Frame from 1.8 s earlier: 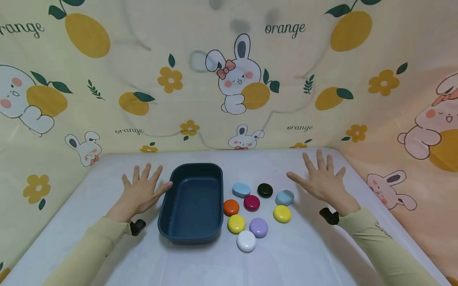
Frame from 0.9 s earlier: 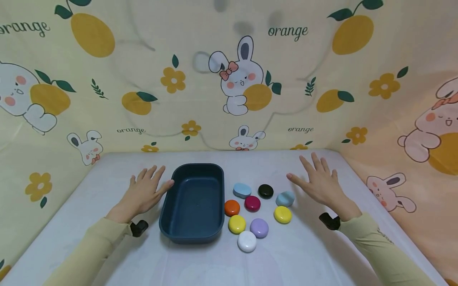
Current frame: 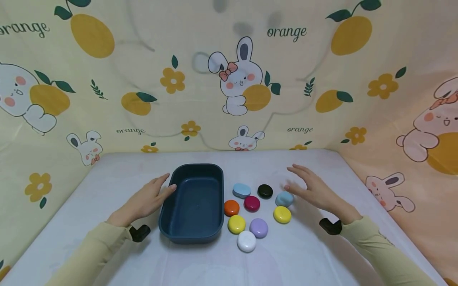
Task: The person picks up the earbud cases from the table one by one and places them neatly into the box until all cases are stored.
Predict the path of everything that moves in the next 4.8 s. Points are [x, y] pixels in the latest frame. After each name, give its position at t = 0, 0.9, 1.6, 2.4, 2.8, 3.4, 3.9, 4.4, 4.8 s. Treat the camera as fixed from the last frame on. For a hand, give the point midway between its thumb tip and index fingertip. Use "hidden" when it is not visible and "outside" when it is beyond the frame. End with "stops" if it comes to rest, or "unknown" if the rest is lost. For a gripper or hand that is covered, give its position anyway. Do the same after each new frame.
light blue oval earbud case: [284, 199] [284, 199] [284, 199] [285, 199] [284, 198] [271, 189] [246, 194] [205, 216] [204, 222]
right hand: [291, 177] [292, 190] [289, 196] [288, 199] [287, 197] [275, 190] [247, 195] [208, 217] [212, 213]

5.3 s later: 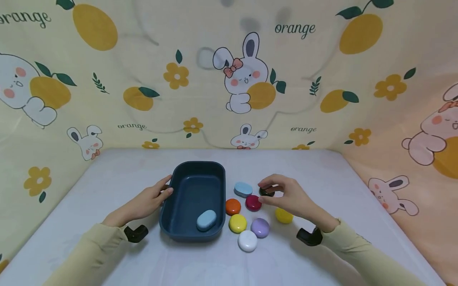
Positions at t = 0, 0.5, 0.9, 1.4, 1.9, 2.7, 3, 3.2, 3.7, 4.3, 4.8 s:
yellow round earbud case: [284, 214] [284, 214] [284, 214] [284, 214] [284, 215] [282, 210] [273, 208] [265, 207] [251, 206] [240, 203] [228, 203]
right hand: [263, 194] [286, 198] [288, 205] [287, 213] [286, 214] [285, 210] [275, 208] [268, 208] [254, 205] [244, 203] [231, 203]

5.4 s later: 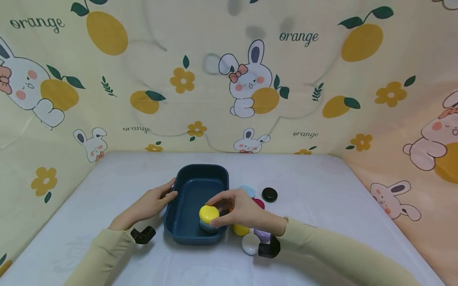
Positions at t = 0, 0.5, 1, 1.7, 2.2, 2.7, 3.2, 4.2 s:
yellow round earbud case: [209, 214] [202, 219] [199, 221] [193, 231] stops
right hand: [212, 214] [205, 219] [203, 221] [250, 200] [271, 208] [273, 218] [271, 220] [267, 229]

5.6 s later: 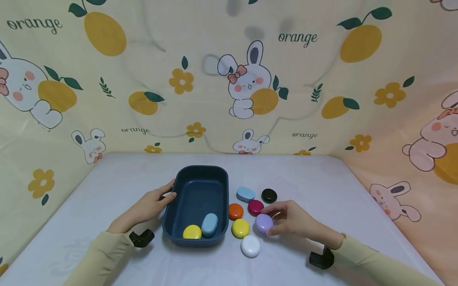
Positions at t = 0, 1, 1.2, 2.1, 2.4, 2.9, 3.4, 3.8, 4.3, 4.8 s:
lavender round earbud case: [264, 223] [228, 197] [214, 198] [200, 203] [199, 207] [199, 199] stops
right hand: [267, 223] [232, 196] [219, 197] [204, 202] [205, 197] [232, 191] [253, 210] [257, 221] [252, 231] [250, 238]

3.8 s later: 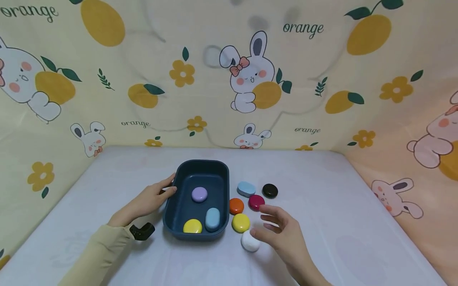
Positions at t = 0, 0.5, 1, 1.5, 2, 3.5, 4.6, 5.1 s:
white round earbud case: [250, 241] [250, 241] [250, 241] [251, 241] [251, 241] [255, 228] [242, 200] [230, 187]
right hand: [258, 217] [253, 226] [251, 233] [252, 237] [252, 239] [258, 226] [244, 199] [233, 186]

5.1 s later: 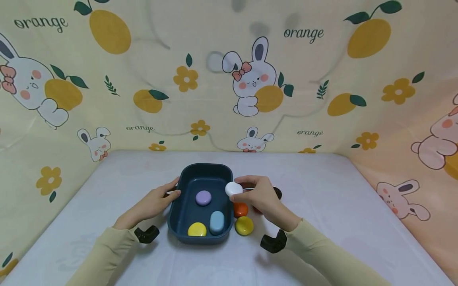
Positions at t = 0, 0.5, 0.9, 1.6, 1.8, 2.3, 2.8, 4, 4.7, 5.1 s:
white round earbud case: [234, 190] [226, 185] [223, 186] [220, 198] stops
right hand: [237, 189] [229, 185] [226, 186] [230, 181] [236, 177] [248, 173] [262, 174] [279, 183] [277, 191] [275, 192]

